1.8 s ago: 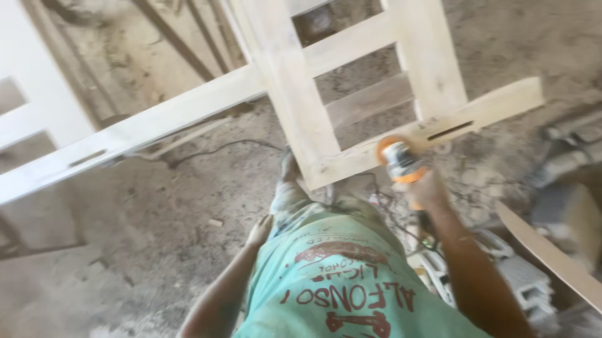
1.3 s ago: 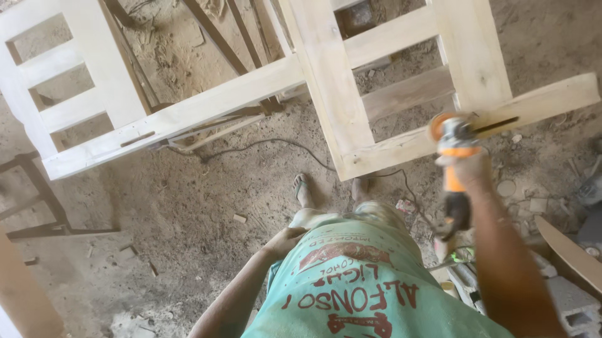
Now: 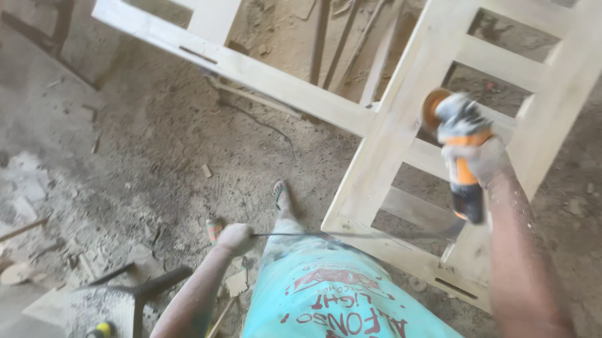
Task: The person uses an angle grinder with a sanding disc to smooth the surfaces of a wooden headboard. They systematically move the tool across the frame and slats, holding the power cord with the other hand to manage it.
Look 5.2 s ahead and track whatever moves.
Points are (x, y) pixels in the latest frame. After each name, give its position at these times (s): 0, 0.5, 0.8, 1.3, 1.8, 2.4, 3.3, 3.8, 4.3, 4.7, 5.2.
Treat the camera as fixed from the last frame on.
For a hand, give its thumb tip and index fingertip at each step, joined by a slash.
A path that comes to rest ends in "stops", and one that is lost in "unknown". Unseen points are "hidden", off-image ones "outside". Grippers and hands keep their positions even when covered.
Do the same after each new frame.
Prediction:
orange angle grinder: (463, 150) (389, 178) (415, 121) (360, 214) (376, 202) (399, 148) (292, 118) (359, 150) (324, 141) (330, 142) (344, 142)
black power cord: (343, 235) (346, 257) (355, 232) (302, 288) (319, 273) (328, 245) (240, 183) (248, 173) (244, 165) (246, 167) (242, 176)
left hand: (257, 237)/(253, 241) (268, 251)/(253, 261) (263, 261)/(247, 270) (233, 291)/(218, 298) (223, 313)/(208, 312) (235, 273)/(217, 273) (141, 139)/(129, 133) (140, 114)/(130, 110) (163, 113)/(154, 108) (157, 103)/(146, 95) (135, 100)/(127, 94)
right hand: (439, 149)/(440, 135) (385, 196)/(400, 186) (402, 133)/(417, 125) (352, 225)/(370, 221) (367, 220)/(382, 210) (388, 158)/(396, 136) (276, 121)/(295, 125) (357, 133)/(364, 131) (308, 133)/(323, 137) (318, 133)/(334, 133) (332, 133)/(351, 134)

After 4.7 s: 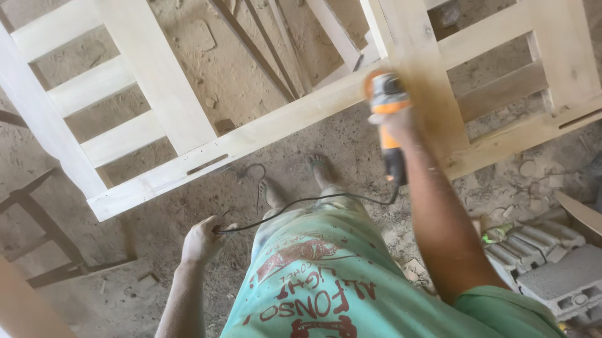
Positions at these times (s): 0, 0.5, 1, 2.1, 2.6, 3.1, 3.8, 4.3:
orange angle grinder: (388, 117) (397, 106) (307, 134) (294, 148) (132, 207) (104, 193) (136, 213) (209, 197)
black power cord: (310, 198) (309, 210) (266, 220) (171, 271) (73, 312) (74, 332) outside (95, 325)
left hand: (234, 229)/(218, 231) (218, 244)/(206, 246) (205, 263)/(198, 272) (79, 303)/(71, 313) outside outside outside outside
right hand: (372, 121)/(381, 107) (381, 109)/(395, 93) (294, 143)/(310, 129) (279, 146)/(287, 138) (134, 224)/(144, 202) (104, 204)/(104, 183) (132, 227)/(140, 209) (193, 194)/(199, 185)

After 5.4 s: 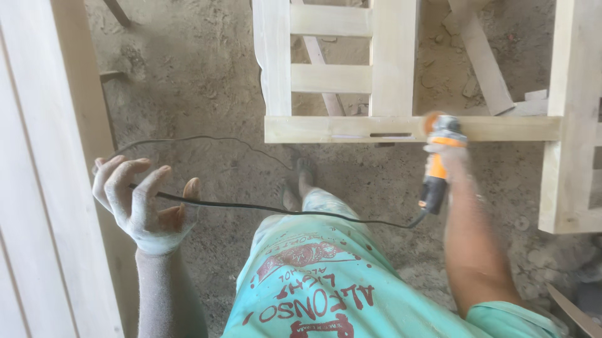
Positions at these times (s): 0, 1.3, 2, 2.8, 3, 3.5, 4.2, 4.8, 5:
orange angle grinder: (440, 158) (294, 50) outside outside outside outside outside outside outside
black power cord: (287, 211) (64, 8) outside outside outside outside outside outside (235, 4)
left hand: (194, 178)/(168, 177) outside outside outside outside outside outside outside outside
right hand: (425, 149)/(432, 145) (279, 49)/(300, 44) outside outside outside outside outside outside outside

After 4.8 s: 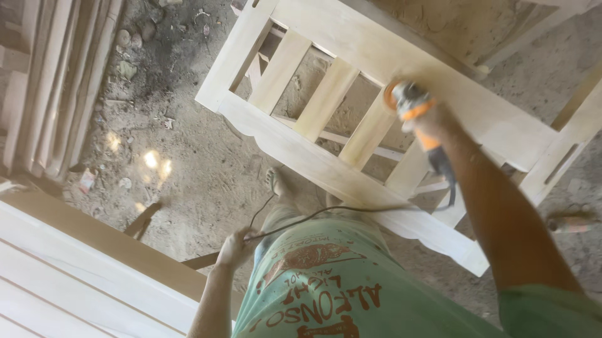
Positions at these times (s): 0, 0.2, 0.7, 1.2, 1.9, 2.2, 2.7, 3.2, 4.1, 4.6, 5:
orange angle grinder: (420, 120) (396, 148) (370, 157) (410, 208) (462, 169) (425, 212) (480, 143) (463, 249) (464, 238) (518, 174) (414, 239)
black power cord: (343, 207) (350, 220) (327, 206) (328, 232) (371, 250) (371, 245) (393, 244) (388, 256) (396, 250) (397, 249) (351, 240)
left hand: (260, 238)/(258, 236) (264, 244)/(263, 240) (253, 225)/(251, 224) (254, 227)/(254, 230) (294, 278)/(292, 274) (302, 269)/(301, 269) (306, 279)/(302, 279) (317, 263)/(308, 265) (321, 264)/(315, 258) (308, 267)/(301, 264) (286, 240)/(275, 244)
right hand: (404, 128)/(414, 114) (393, 162)/(401, 147) (373, 176)/(380, 160) (396, 213)/(405, 206) (444, 173)/(458, 150) (425, 235)/(435, 216) (465, 152)/(478, 135) (443, 253)/(454, 242) (464, 252)/(471, 236) (496, 186)/(507, 179) (403, 249)/(413, 235)

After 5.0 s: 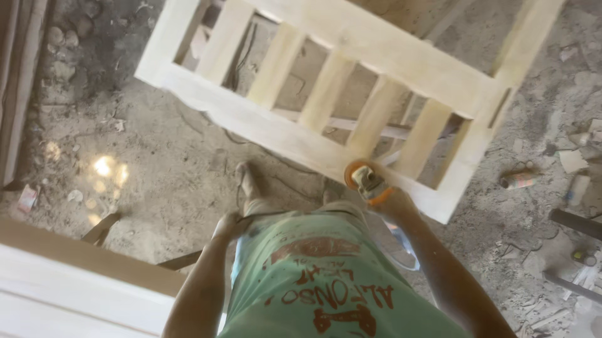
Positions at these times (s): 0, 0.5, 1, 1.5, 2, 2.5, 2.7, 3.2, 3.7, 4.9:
orange angle grinder: (378, 195) (229, 111) (167, 80) (170, 84) (248, 133) (272, 164) (225, 137) (203, 113) (240, 52) (282, 5)
black power cord: (320, 211) (224, 187) (159, 205) (181, 163) (217, 192) (220, 191) (208, 196) (202, 194) (194, 178) (214, 126)
left hand: (253, 219)/(243, 226) (166, 208)/(167, 207) (151, 219)/(155, 219) (132, 211)/(136, 212) (153, 201)/(153, 204) (159, 193)/(159, 194) (156, 203)/(157, 206) (147, 204)/(150, 209) (127, 208)/(132, 210) (112, 135)/(118, 143)
right hand: (369, 205)/(377, 193) (221, 125)/(230, 106) (155, 88)/(164, 70) (164, 104)/(177, 85) (234, 145)/(251, 136) (257, 168)/(272, 162) (211, 143)/(223, 129) (190, 124)/(199, 106) (228, 64)/(234, 50) (269, 20)/(278, 14)

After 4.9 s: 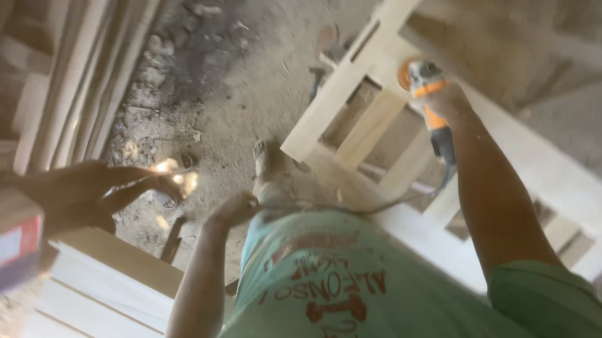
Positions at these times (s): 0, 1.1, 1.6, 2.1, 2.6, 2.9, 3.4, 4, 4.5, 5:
orange angle grinder: (432, 101) (376, 73) (297, 99) (283, 114) (356, 32) (303, 88) (358, 9) (312, 68) (411, 62) (519, 157)
black power cord: (353, 211) (258, 78) outside (249, 20) outside outside outside outside outside (498, 6)
left hand: (263, 208)/(261, 211) outside/(174, 3) outside outside outside outside outside outside outside outside
right hand: (416, 113)/(423, 106) (359, 80)/(372, 80) (288, 82)/(299, 97) (284, 97)/(285, 113) (359, 17)/(358, 38) (315, 76)/(312, 92) outside/(354, 14) (326, 58)/(326, 80) (407, 42)/(406, 66) (513, 140)/(516, 160)

